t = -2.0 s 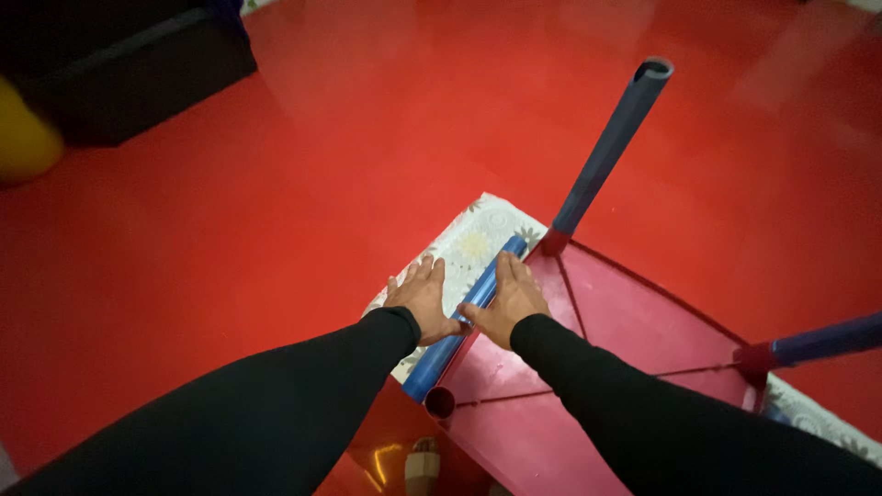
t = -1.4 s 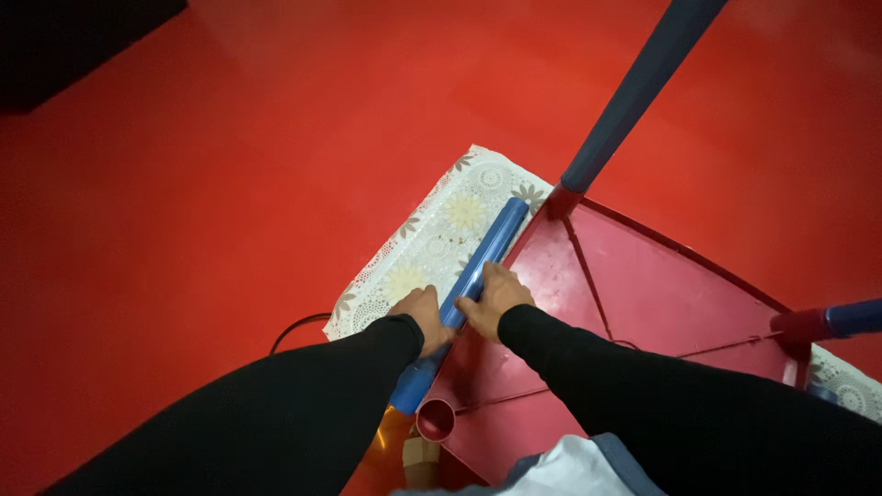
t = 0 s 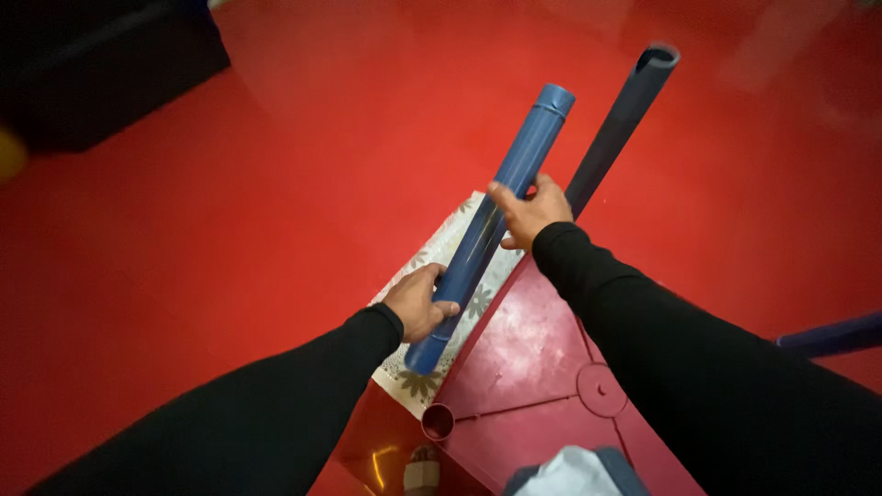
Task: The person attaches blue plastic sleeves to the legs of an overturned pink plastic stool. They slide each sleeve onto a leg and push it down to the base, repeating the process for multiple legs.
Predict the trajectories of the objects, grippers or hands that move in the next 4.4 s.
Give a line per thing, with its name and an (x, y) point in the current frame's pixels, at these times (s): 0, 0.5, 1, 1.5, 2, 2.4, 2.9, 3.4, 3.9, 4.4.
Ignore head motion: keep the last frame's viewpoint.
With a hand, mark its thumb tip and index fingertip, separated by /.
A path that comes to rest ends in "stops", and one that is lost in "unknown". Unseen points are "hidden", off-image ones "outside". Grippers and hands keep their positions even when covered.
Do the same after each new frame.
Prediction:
blue plastic tube leg: (487, 231) (454, 233) (447, 337) (432, 382) (439, 391) (441, 380) (437, 390) (427, 384) stops
left hand: (458, 307)/(447, 277) (444, 342)/(425, 304) (438, 362)/(463, 262) (461, 391)/(459, 322) (468, 396)/(456, 338) (467, 377)/(457, 319) (463, 401)/(454, 337) (451, 403)/(440, 336) (460, 383)/(421, 326) (466, 368)/(396, 336)
right hand: (489, 187)/(514, 187) (442, 230)/(470, 201) (439, 340)/(455, 281) (433, 386)/(443, 329) (438, 397)/(448, 341) (440, 380)/(454, 332) (435, 400)/(446, 344) (428, 394)/(445, 358) (440, 384)/(426, 347) (438, 375)/(425, 336)

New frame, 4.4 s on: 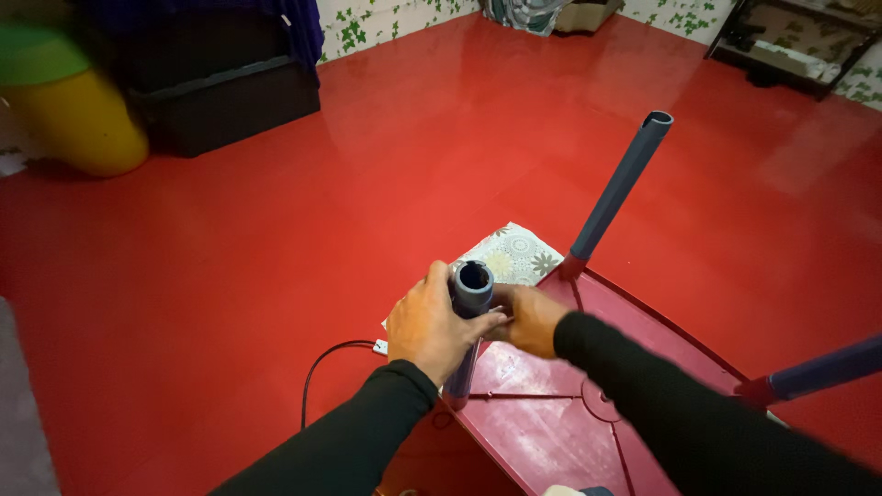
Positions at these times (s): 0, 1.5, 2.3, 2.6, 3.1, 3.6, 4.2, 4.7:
left hand: (503, 319)/(448, 287) (500, 285)/(447, 278) (461, 336)/(498, 297) (466, 329)/(489, 299) (501, 298)/(456, 273) (497, 313)/(462, 272) (465, 337)/(492, 301) (495, 316)/(448, 284)
right hand: (476, 337)/(466, 308) (474, 327)/(459, 308) (429, 335)/(467, 305) (438, 321)/(467, 302) (474, 330)/(464, 309) (474, 333)/(473, 264) (435, 328)/(479, 305) (463, 344)/(451, 322)

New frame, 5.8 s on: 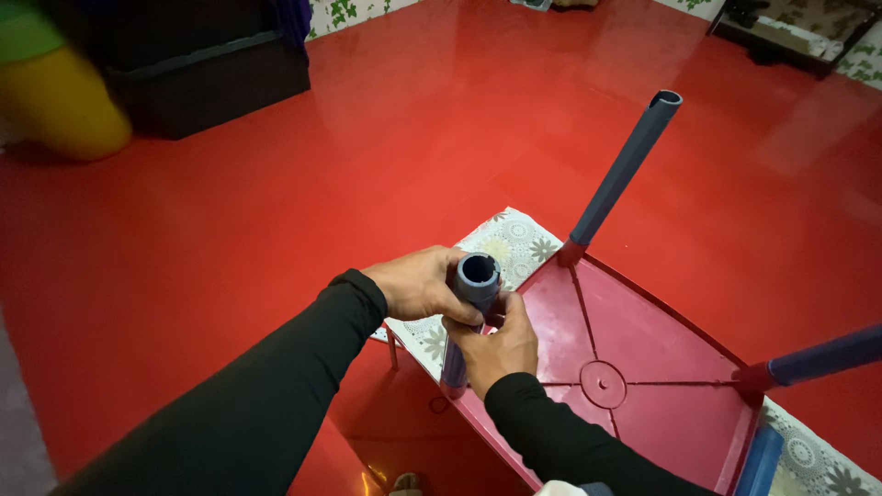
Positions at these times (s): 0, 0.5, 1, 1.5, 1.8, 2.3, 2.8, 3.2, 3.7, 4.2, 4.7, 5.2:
left hand: (475, 324)/(485, 292) (508, 297)/(460, 270) (465, 333)/(480, 243) (461, 322)/(499, 289) (484, 315)/(490, 279) (513, 287)/(458, 267) (464, 328)/(503, 281) (483, 323)/(492, 288) (515, 299)/(463, 276) (476, 349)/(478, 288) (460, 343)/(468, 323) (502, 313)/(470, 294)
right hand: (447, 319)/(486, 303) (478, 329)/(459, 308) (453, 335)/(513, 249) (442, 312)/(475, 305) (455, 321)/(456, 293) (494, 318)/(470, 301) (434, 345)/(492, 296) (459, 327)/(477, 302) (498, 330)/(482, 320) (503, 301)/(516, 236) (454, 300)/(479, 264) (484, 298)/(447, 280)

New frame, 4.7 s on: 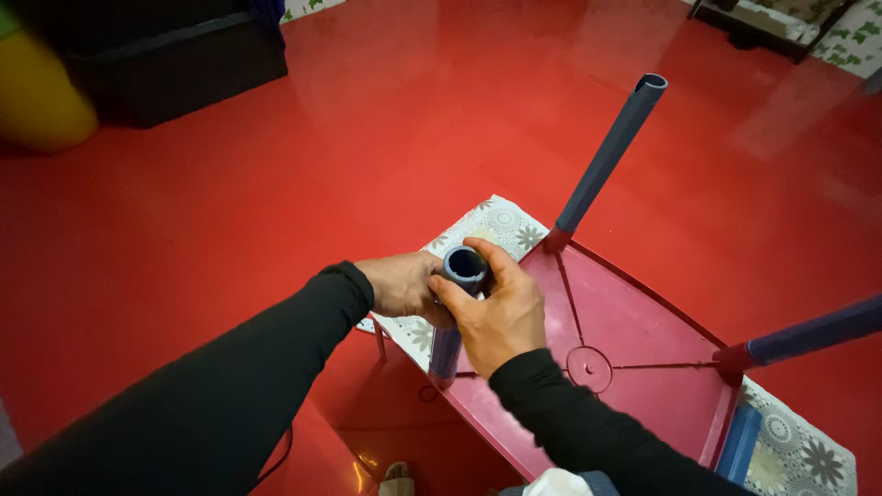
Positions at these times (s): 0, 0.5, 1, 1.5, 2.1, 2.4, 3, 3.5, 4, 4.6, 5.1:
left hand: (444, 328)/(451, 308) (486, 297)/(454, 278) (456, 344)/(461, 265) (451, 337)/(461, 311) (491, 313)/(458, 294) (476, 324)/(453, 308) (435, 337)/(448, 322) (466, 338)/(460, 299) (478, 328)/(454, 274) (434, 338)/(474, 303) (446, 329)/(459, 307)
right hand: (437, 284)/(462, 248) (467, 282)/(430, 264) (441, 284)/(508, 197) (439, 293)/(465, 261) (485, 289)/(445, 256) (475, 289)/(438, 249) (426, 290)/(461, 255) (458, 308)/(440, 263) (482, 307)/(432, 275) (422, 299)/(504, 239) (450, 289)/(457, 262)

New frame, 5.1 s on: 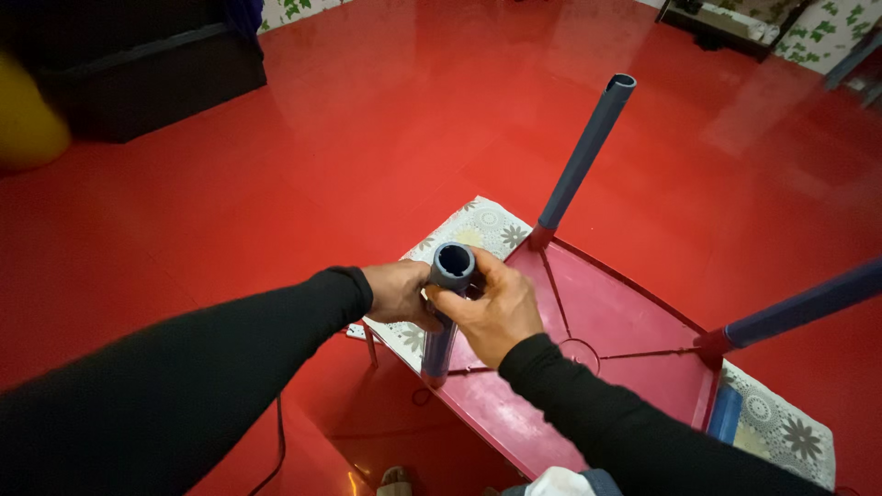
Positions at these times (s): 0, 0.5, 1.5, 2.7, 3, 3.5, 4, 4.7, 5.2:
left hand: (435, 334)/(447, 312) (475, 322)/(447, 300) (436, 333)/(449, 316) (445, 353)/(465, 262) (436, 339)/(454, 324) (460, 346)/(451, 312) (482, 332)/(444, 318) (430, 350)/(453, 328) (452, 351)/(456, 306)
right hand: (436, 294)/(442, 268) (476, 292)/(426, 275) (428, 294)/(455, 261) (427, 281)/(516, 202) (405, 295)/(456, 251) (442, 305)/(428, 257) (465, 305)/(425, 286) (412, 308)/(463, 274) (441, 317)/(441, 268)

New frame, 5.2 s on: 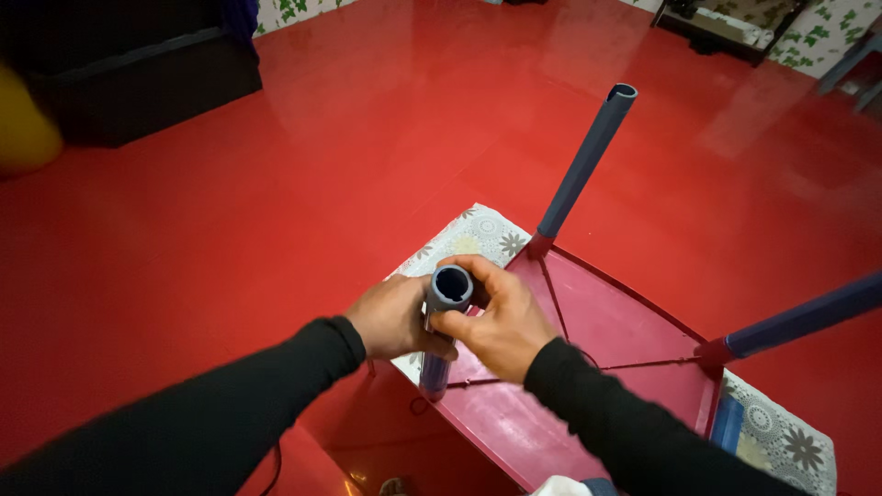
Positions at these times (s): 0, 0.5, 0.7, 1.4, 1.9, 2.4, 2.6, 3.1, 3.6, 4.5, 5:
blue plastic tube leg: (442, 329) (447, 326) (463, 304) (463, 304) (463, 304) hidden hidden hidden hidden hidden hidden
blue plastic tube leg: (726, 427) (726, 427) (726, 427) (726, 427) (726, 427) (726, 427) (726, 427) (726, 427) outside outside outside
left hand: (448, 357)/(452, 311) (481, 349)/(433, 308) (478, 421)/(451, 383) (535, 376)/(525, 284) (627, 389)/(625, 296) (726, 455)/(743, 359) (739, 472)/(761, 385) outside/(748, 440) outside/(698, 474) outside/(703, 491) (812, 488)/(834, 441)
right hand: (437, 323)/(437, 273) (453, 317)/(434, 267) (474, 331)/(484, 239) (552, 332)/(617, 282) (642, 379)/(733, 351) (735, 460)/(842, 457) (747, 480)/(852, 487) outside outside outside (764, 486)/outside

